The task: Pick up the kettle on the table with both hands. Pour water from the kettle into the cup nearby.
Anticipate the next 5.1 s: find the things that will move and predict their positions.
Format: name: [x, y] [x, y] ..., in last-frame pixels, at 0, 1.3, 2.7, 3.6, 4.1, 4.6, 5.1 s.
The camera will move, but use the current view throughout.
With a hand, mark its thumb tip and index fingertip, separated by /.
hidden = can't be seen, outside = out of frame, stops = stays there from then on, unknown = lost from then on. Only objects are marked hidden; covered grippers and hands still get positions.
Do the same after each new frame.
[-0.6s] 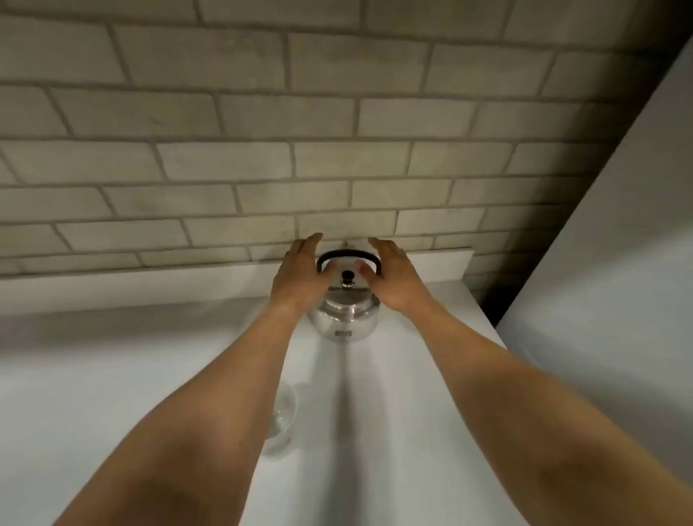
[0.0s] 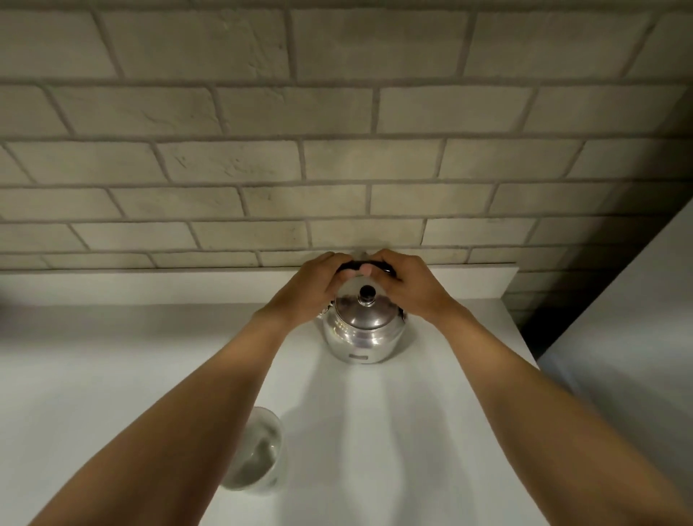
silver metal kettle with black handle: [364, 320] outside [375, 474] [388, 482] [384, 475] [377, 473] [374, 465]
left hand: [350, 271]/[352, 271] outside/[361, 463] [363, 467]/[322, 391] [364, 484]/[328, 395] [364, 471]/[322, 395] [349, 476]/[320, 392] [351, 469]/[319, 390]
right hand: [364, 265]/[364, 270] [358, 441]/[366, 449] [226, 394]/[268, 365] [222, 398]/[254, 369] [211, 408]/[250, 376] [202, 414]/[246, 380] [201, 410]/[245, 380]

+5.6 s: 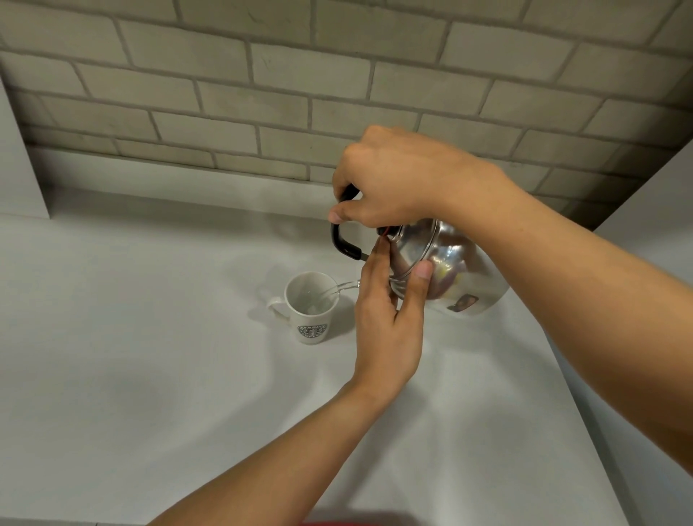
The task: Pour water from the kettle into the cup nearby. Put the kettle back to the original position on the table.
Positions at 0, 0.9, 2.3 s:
silver metal kettle with black handle: [437, 262] [416, 294] [379, 224]
left hand: [422, 259]/[390, 231] [395, 291]/[379, 278] [360, 184]/[365, 178]
right hand: [323, 215]/[346, 208] [400, 218]/[400, 218] [415, 191]/[409, 192]

